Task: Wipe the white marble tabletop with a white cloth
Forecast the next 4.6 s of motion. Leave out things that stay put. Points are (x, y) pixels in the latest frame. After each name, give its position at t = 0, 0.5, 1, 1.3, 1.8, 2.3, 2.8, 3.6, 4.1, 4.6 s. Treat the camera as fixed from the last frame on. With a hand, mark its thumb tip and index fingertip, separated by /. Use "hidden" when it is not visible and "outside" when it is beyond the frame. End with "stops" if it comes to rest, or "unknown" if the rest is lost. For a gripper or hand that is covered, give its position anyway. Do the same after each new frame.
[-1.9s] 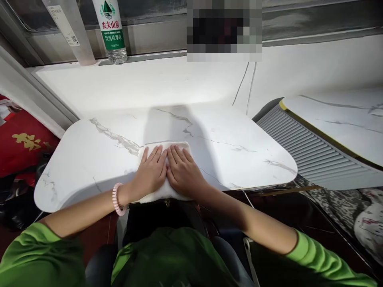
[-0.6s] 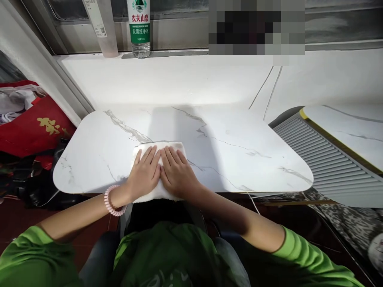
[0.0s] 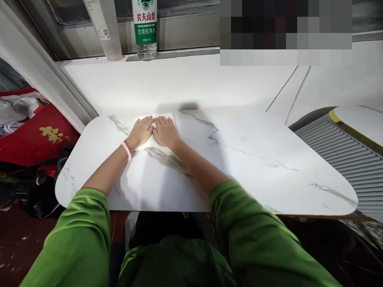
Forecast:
white folded cloth: (153, 132) (152, 132) (140, 177) (133, 150) (132, 133) (109, 168) (96, 173) (114, 132) (123, 153) (145, 153)
left hand: (151, 126)/(155, 120) (150, 128)/(153, 119) (137, 172)/(141, 155) (129, 145)/(135, 135) (129, 128)/(134, 121) (106, 163)/(111, 149) (90, 167)/(99, 154) (109, 127)/(115, 121) (120, 149)/(125, 139) (140, 149)/(144, 138)
right hand: (155, 128)/(155, 119) (154, 129)/(154, 119) (140, 175)/(140, 156) (133, 147)/(134, 135) (134, 129)/(133, 120) (109, 165)/(111, 149) (95, 166)/(96, 155) (115, 126)/(118, 122) (125, 150)/(126, 138) (147, 147)/(144, 138)

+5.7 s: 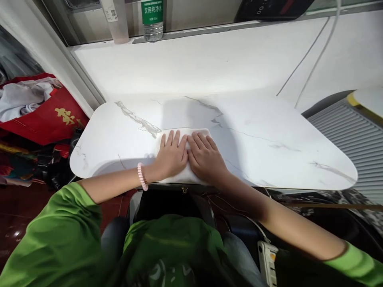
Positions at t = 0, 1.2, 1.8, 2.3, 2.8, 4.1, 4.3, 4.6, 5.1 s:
white folded cloth: (186, 156) (252, 150) (264, 113) (255, 112) (240, 157) (219, 126) (213, 154) (207, 150) (190, 106)
left hand: (185, 150)/(184, 136) (258, 143)/(252, 128) (266, 105)/(264, 97) (260, 102)/(257, 96) (246, 150)/(246, 137) (221, 117)/(222, 109) (214, 144)/(217, 132) (206, 142)/(208, 130) (189, 98)/(191, 93)
right hand: (187, 150)/(184, 137) (261, 144)/(253, 131) (271, 106)/(261, 98) (264, 105)/(257, 97) (251, 152)/(247, 136) (226, 119)/(224, 110) (219, 146)/(218, 132) (210, 143)/(208, 130) (193, 101)/(191, 94)

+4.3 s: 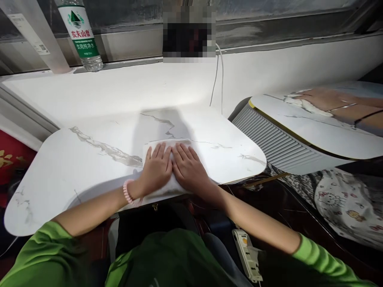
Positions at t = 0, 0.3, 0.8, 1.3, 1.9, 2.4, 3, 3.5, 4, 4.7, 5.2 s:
white folded cloth: (171, 168) (165, 165) (148, 126) (148, 137) (149, 179) (123, 138) (123, 139) (121, 188) (106, 150) (102, 158) (68, 200)
left hand: (169, 160)/(170, 147) (163, 159)/(163, 146) (144, 119)/(146, 114) (145, 131)/(147, 124) (145, 173)/(148, 159) (120, 132)/(123, 126) (119, 132)/(122, 126) (118, 181)/(121, 165) (102, 144)/(105, 136) (96, 155)/(98, 145) (62, 195)/(67, 178)
right hand: (173, 161)/(172, 147) (166, 159)/(164, 146) (148, 121)/(147, 115) (149, 132)/(148, 124) (149, 174)/(147, 158) (124, 133)/(123, 128) (124, 133)/(123, 126) (122, 182)/(121, 166) (106, 144)/(106, 138) (100, 153)/(98, 145) (66, 194)/(67, 178)

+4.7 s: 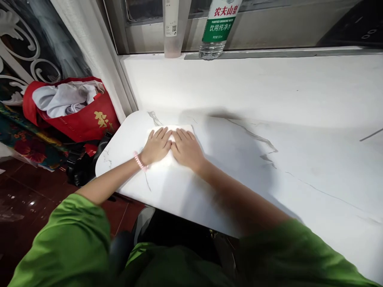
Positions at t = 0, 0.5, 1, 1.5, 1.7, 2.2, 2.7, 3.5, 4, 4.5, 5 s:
white folded cloth: (171, 147) (136, 172) (142, 124) (131, 144) (127, 170) (150, 136) (166, 132) (201, 147) (211, 129) (247, 190) (269, 191)
left hand: (168, 141)/(171, 132) (134, 166)/(139, 153) (140, 118)/(146, 113) (129, 139)/(135, 131) (125, 163)/(131, 150) (149, 131)/(154, 123) (166, 127)/(169, 120) (202, 142)/(206, 133) (212, 123)/(214, 116) (254, 184)/(251, 164) (277, 186)/(275, 166)
right hand: (173, 142)/(172, 132) (137, 167)/(140, 152) (143, 119)/(145, 115) (132, 140)/(135, 130) (126, 166)/(131, 150) (152, 132)/(152, 125) (171, 128)/(167, 120) (208, 145)/(207, 134) (220, 124)/(214, 118) (258, 189)/(253, 167) (288, 188)/(275, 166)

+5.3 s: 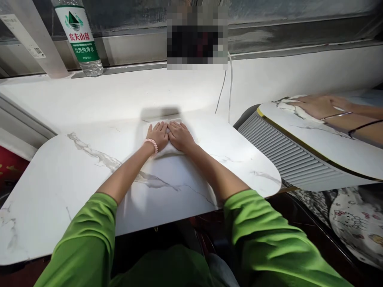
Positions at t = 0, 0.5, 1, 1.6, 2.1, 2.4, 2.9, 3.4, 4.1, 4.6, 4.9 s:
white folded cloth: (168, 137) (174, 141) (238, 173) (204, 126) (204, 153) (197, 182) (181, 147) (171, 128) (167, 189) (149, 161) (140, 135)
left hand: (166, 133)/(167, 124) (173, 136)/(171, 127) (243, 169)/(234, 152) (205, 119)/(203, 112) (205, 148)/(202, 137) (201, 179)/(197, 161) (179, 141)/(177, 131) (170, 121)/(171, 114) (166, 180)/(167, 164) (145, 154)/(147, 143) (137, 131)/(140, 123)
right hand: (170, 132)/(167, 125) (176, 136)/(172, 128) (245, 168)/(231, 151) (208, 118)/(202, 112) (207, 149)/(203, 137) (203, 179)/(197, 161) (182, 143)/(180, 132) (172, 123)/(172, 115) (169, 184)/(168, 165) (149, 155)/(148, 143) (141, 132)/(141, 123)

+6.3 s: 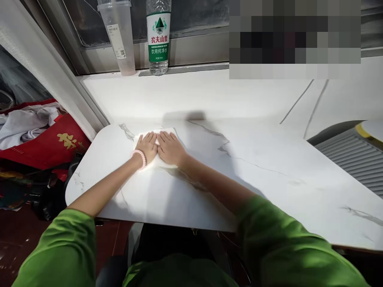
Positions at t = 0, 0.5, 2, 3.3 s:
white folded cloth: (157, 149) (155, 138) (107, 162) (132, 161)
left hand: (154, 144)/(155, 134) (153, 135)/(154, 126) (104, 160)/(107, 149) (130, 159)/(132, 147)
right hand: (159, 146)/(157, 135) (157, 135)/(156, 127) (108, 159)/(109, 147) (133, 157)/(132, 146)

